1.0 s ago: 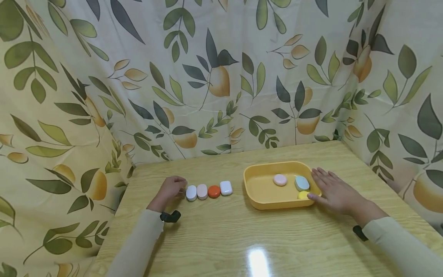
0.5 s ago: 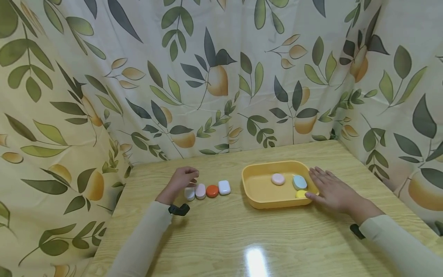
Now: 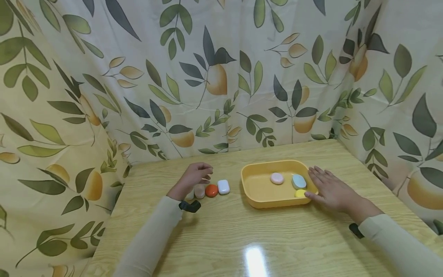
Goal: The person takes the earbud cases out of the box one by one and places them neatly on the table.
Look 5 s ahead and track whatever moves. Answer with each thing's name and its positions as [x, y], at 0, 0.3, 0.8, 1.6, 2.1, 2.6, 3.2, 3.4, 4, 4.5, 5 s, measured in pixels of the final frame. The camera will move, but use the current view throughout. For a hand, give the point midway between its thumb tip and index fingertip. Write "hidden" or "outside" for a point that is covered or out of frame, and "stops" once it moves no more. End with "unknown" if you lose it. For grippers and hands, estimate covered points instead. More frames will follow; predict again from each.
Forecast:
left hand: [220, 169] [228, 169] [238, 166] [256, 169] [268, 174] [279, 178] [289, 182] [293, 184] [299, 188] [305, 191] [310, 193]

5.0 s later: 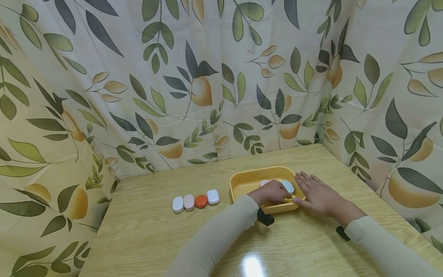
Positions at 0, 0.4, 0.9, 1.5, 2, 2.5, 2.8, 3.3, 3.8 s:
round yellow earbud case: [289, 200] [289, 201] [289, 200] [289, 199] [287, 195] [282, 193] [278, 193] [268, 190] [262, 189]
left hand: [297, 197] [299, 198] [302, 197] [299, 195] [294, 190] [288, 188] [283, 188] [273, 185] [267, 183]

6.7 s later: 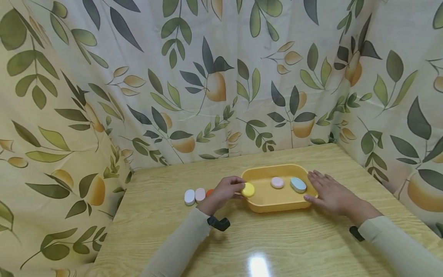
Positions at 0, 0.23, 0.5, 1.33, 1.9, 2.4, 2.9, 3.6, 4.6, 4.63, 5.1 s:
round yellow earbud case: [248, 190] [245, 191] [241, 192] [233, 198] [228, 203] [227, 207] stops
left hand: [254, 184] [252, 185] [248, 187] [239, 192] [235, 197] [234, 201] [234, 202] [234, 202] [234, 203] [234, 203] [232, 199]

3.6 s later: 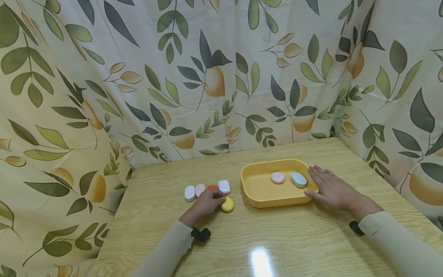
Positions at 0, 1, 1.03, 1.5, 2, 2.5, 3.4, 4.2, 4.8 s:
left hand: [234, 199] [234, 199] [234, 200] [232, 195] [235, 185] [246, 179] [266, 173] [274, 172] [278, 171]

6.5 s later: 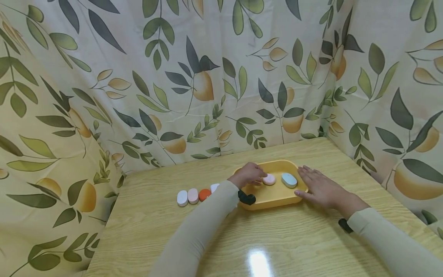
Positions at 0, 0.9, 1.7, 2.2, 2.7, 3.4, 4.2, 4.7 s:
round pink earbud case: [269, 179] [271, 180] [278, 183] [278, 183] [277, 184] [276, 179] [270, 178] [264, 177]
left hand: [274, 175] [277, 179] [282, 184] [282, 184] [284, 181] [284, 179] [280, 176] [273, 174]

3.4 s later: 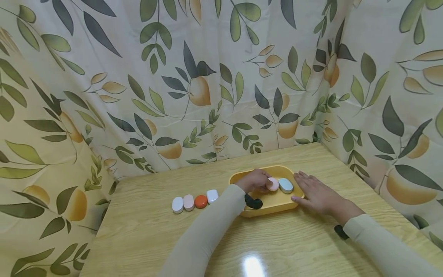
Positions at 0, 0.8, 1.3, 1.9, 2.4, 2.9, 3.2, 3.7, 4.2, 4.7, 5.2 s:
round pink earbud case: [272, 184] [267, 183] [261, 182] [250, 183] [243, 183] [235, 187] [230, 189] [225, 192] [220, 197] [214, 204] [210, 207]
left hand: [281, 184] [276, 181] [270, 179] [258, 180] [250, 181] [242, 184] [238, 185] [233, 189] [228, 193] [222, 199] [218, 203]

